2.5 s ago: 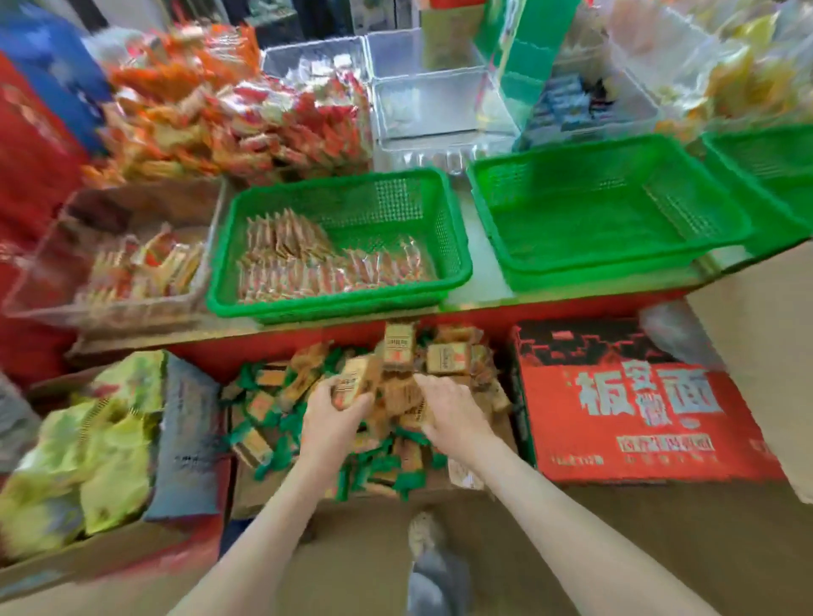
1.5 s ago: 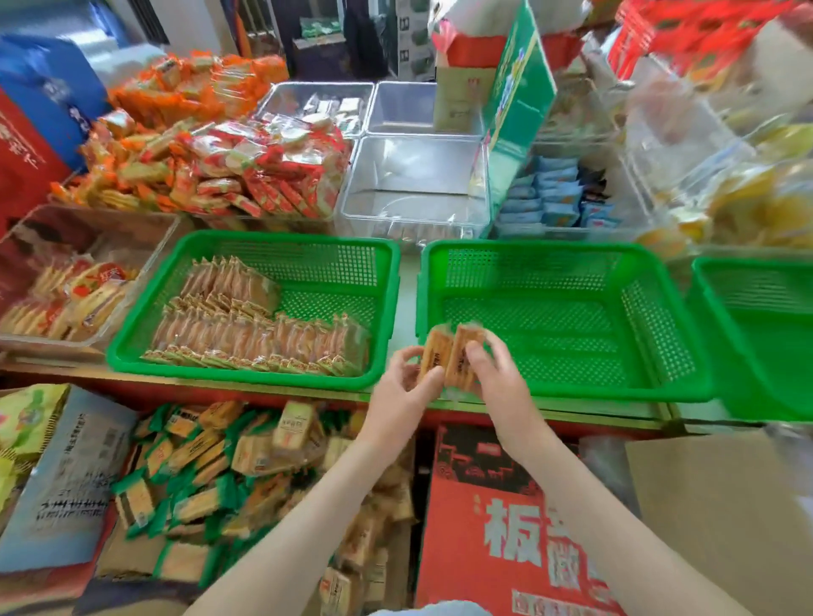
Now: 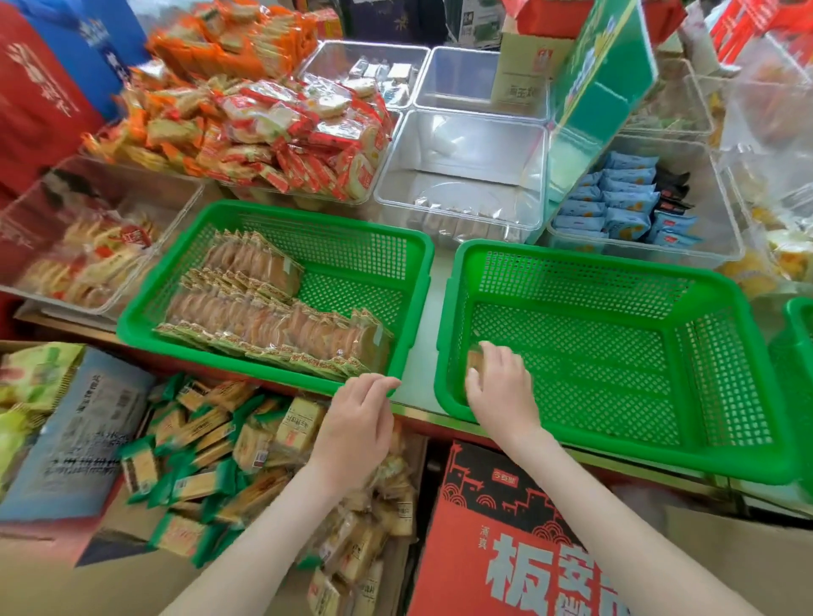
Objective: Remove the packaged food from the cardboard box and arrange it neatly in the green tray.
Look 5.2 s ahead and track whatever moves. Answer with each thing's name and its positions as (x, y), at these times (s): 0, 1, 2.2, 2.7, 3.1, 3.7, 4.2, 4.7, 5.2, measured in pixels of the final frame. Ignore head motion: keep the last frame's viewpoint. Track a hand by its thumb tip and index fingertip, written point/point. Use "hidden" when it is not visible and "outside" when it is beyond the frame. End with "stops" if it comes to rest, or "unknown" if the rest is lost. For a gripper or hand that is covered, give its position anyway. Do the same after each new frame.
clear-wrapped brown snack pack: hidden hidden (529, 386) (520, 361) (522, 359) (503, 379) stops
clear-wrapped brown snack pack: hidden (253, 446) (465, 352) (457, 345) (439, 338) (437, 337) (500, 340) (520, 385) (519, 383)
left hand: (383, 397)/(392, 382) (228, 484)/(228, 438) (468, 353)/(452, 338) (448, 341)/(451, 340) (427, 326)/(443, 342) (427, 325)/(443, 349) (493, 332)/(497, 346) (499, 379)/(497, 358) (418, 395)/(426, 397)
right hand: (473, 369)/(483, 343) (304, 443)/(263, 408) (517, 365)/(529, 378) (521, 347)/(506, 359) (528, 338)/(503, 352) (499, 364)/(499, 387) (513, 338)/(494, 351) (510, 374)/(521, 386) (479, 381)/(487, 350)

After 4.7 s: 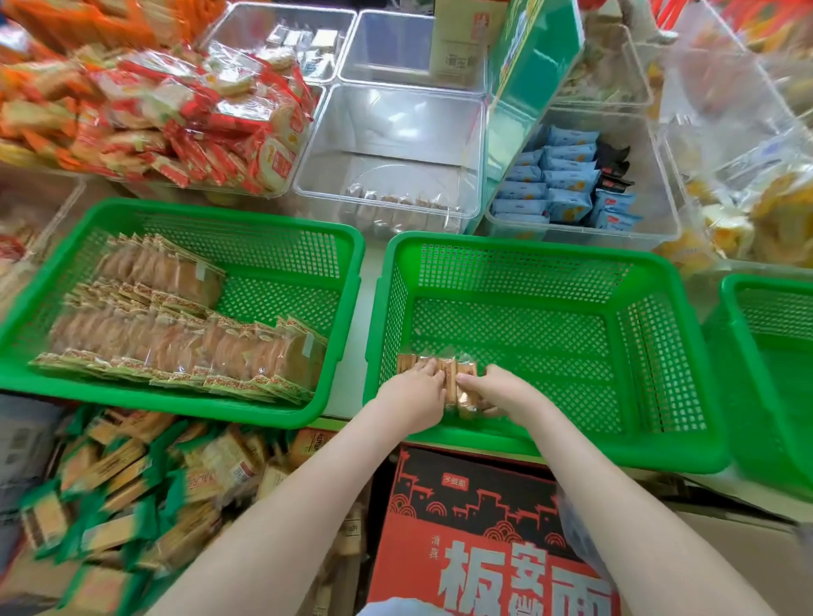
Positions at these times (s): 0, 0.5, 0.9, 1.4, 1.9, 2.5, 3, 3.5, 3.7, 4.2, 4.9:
clear-wrapped brown snack pack: hidden hidden hidden (243, 472) (237, 450) (511, 375) (480, 386) (482, 392) stops
clear-wrapped brown snack pack: hidden hidden hidden (272, 488) (277, 447) (534, 371) (501, 392) (508, 385) (521, 406) stops
clear-wrapped brown snack pack: hidden hidden hidden hidden hidden hidden hidden hidden hidden (286, 489) (276, 503)
left hand: (443, 384)/(442, 360) (346, 420)/(358, 418) (186, 500)/(228, 453) (216, 487)/(238, 441) (242, 447)/(267, 432) (458, 387)/(452, 358) (466, 384)/(467, 350) (446, 384)/(457, 360) (371, 406)/(386, 397) (237, 477)/(246, 448) (258, 468)/(234, 435)
right hand: (456, 377)/(469, 387) (417, 393)/(425, 358) (287, 552)/(287, 487) (278, 529)/(263, 473) (265, 454)/(281, 407) (497, 378)/(529, 354) (490, 370)/(500, 369) (496, 385)/(523, 365) (419, 428)/(433, 385) (298, 497)/(313, 456) (290, 520)/(289, 467)

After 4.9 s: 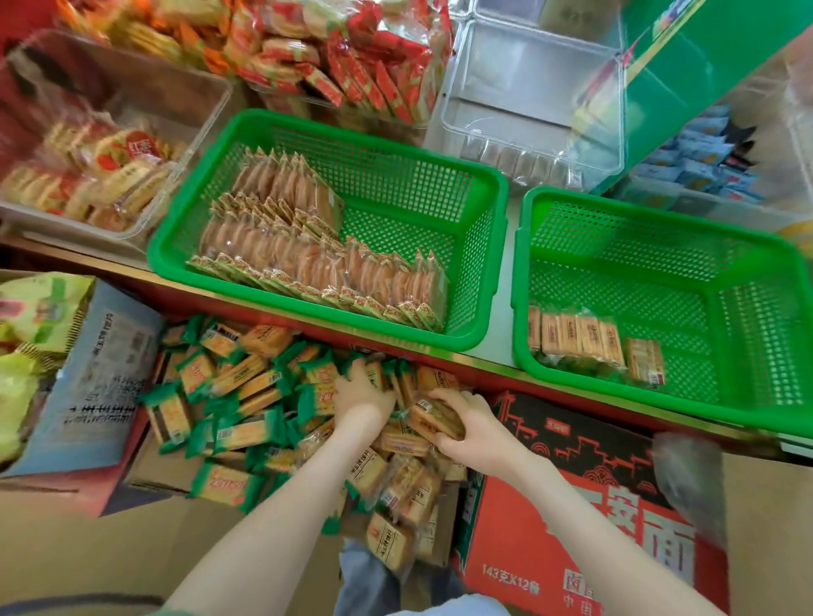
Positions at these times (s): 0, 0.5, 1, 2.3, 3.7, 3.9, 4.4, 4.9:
clear-wrapped brown snack pack: (645, 362) (645, 362) hidden (671, 350) (655, 372) stops
clear-wrapped brown snack pack: (436, 418) (588, 348) (637, 343) (649, 357) hidden hidden hidden hidden
clear-wrapped brown snack pack: (370, 377) (442, 363) (602, 278) (682, 323) (637, 367) (637, 368) (638, 365) (633, 357)
left hand: (388, 391)/(359, 359) (458, 380)/(435, 329) (613, 296)/(584, 257) (689, 325)/(677, 300) (650, 366)/(640, 325) (652, 368)/(637, 326) (627, 347)/(635, 321) (639, 349)/(637, 307)
right hand: (436, 436)/(428, 391) (591, 361)/(564, 320) (624, 347)/(623, 338) (669, 345)/(683, 327) (647, 359)/(636, 331) (651, 356)/(645, 341) (647, 357)/(671, 325) (632, 373)/(643, 324)

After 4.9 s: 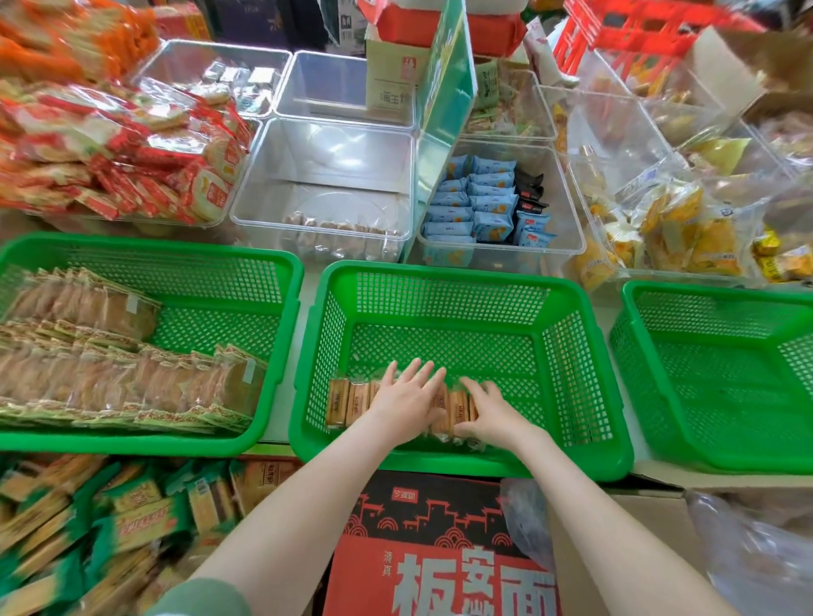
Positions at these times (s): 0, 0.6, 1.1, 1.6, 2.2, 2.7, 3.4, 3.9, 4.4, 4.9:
clear-wrapped brown snack pack: (480, 418) (480, 420) (483, 415) (480, 412) (476, 408) (452, 409) (455, 407) (457, 405) (477, 408) (498, 410)
left hand: (445, 405)/(443, 361) (440, 406)/(452, 372) (417, 403)/(423, 363) (418, 416)/(426, 384) (390, 389)/(389, 348) (350, 413)/(384, 362) (345, 404)/(365, 373) (342, 419)/(355, 370) (351, 418)/(355, 379) (355, 418)/(357, 371)
right hand: (451, 428)/(462, 374) (468, 423)/(472, 375) (453, 423)/(493, 374) (444, 427)/(470, 377) (443, 419)/(477, 377) (423, 438)/(448, 369) (428, 442)/(443, 384) (425, 430)/(462, 361) (422, 402)/(447, 364) (376, 424)/(387, 376)

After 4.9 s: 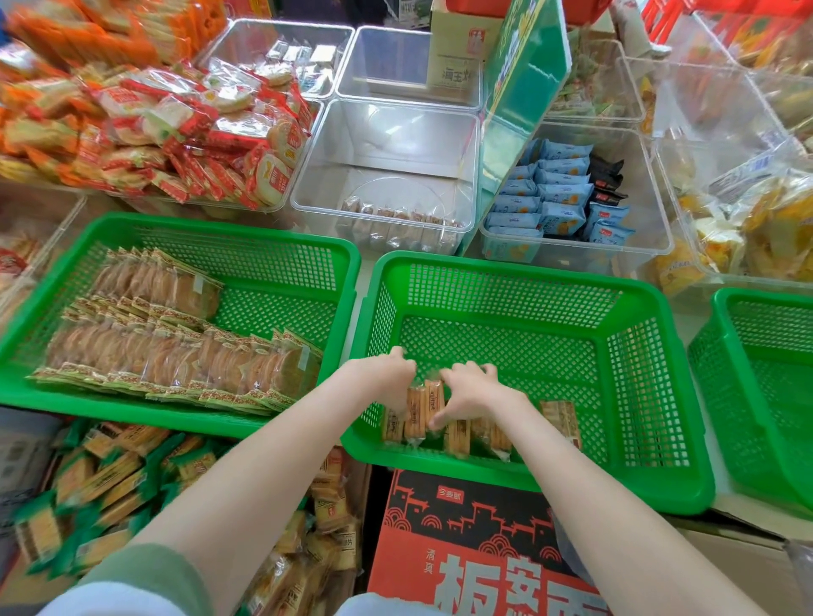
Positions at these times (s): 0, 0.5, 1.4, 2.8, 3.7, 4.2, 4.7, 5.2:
clear-wrapped brown snack pack: hidden (415, 415) (415, 418) (405, 416) (401, 413) (398, 412) hidden hidden
clear-wrapped brown snack pack: (432, 403) (438, 421) (440, 413) (425, 412) (425, 417) (419, 416) (415, 415) hidden
clear-wrapped brown snack pack: (457, 436) (457, 436) hidden hidden (449, 422) stops
left hand: (405, 415)/(408, 365) (401, 423)/(408, 389) (410, 418)/(429, 374) (395, 418)/(407, 378) (431, 407)/(419, 387) (377, 417)/(396, 370) (427, 429)/(419, 380) (447, 420)/(452, 391)
right hand: (426, 423)/(438, 372) (458, 432)/(431, 383) (426, 433)/(427, 373) (436, 424)/(413, 369) (448, 434)/(452, 397) (440, 443)/(439, 389) (467, 428)/(470, 380) (475, 435)/(475, 400)

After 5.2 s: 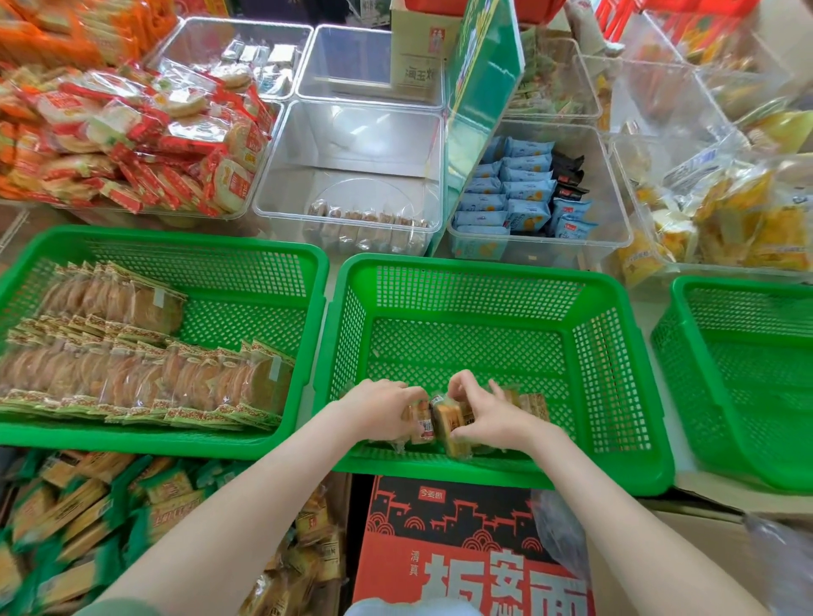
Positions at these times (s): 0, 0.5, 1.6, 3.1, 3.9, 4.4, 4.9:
clear-wrapped brown snack pack: hidden hidden hidden hidden (416, 417) (372, 430) (372, 430)
clear-wrapped brown snack pack: (420, 420) (424, 425) hidden hidden (439, 419) (395, 431) (395, 431)
clear-wrapped brown snack pack: (451, 427) (446, 430) hidden hidden (463, 426) (418, 432) (418, 432)
clear-wrapped brown snack pack: (535, 406) (535, 406) hidden (546, 431) (510, 429) stops
clear-wrapped brown snack pack: (495, 408) (495, 408) (509, 420) (491, 431) (485, 431) (491, 425) (491, 425)
left hand: (423, 422)/(428, 392) (423, 401)/(432, 394) (485, 426)/(474, 390) (487, 412)/(499, 393) (415, 392)/(385, 378) (365, 416)/(373, 402) (123, 554)/(141, 536)
right hand: (452, 435)/(450, 400) (454, 445)/(435, 396) (497, 400)/(501, 368) (536, 434)/(541, 410) (506, 431)/(512, 399) (422, 434)/(422, 388) (235, 564)/(250, 508)

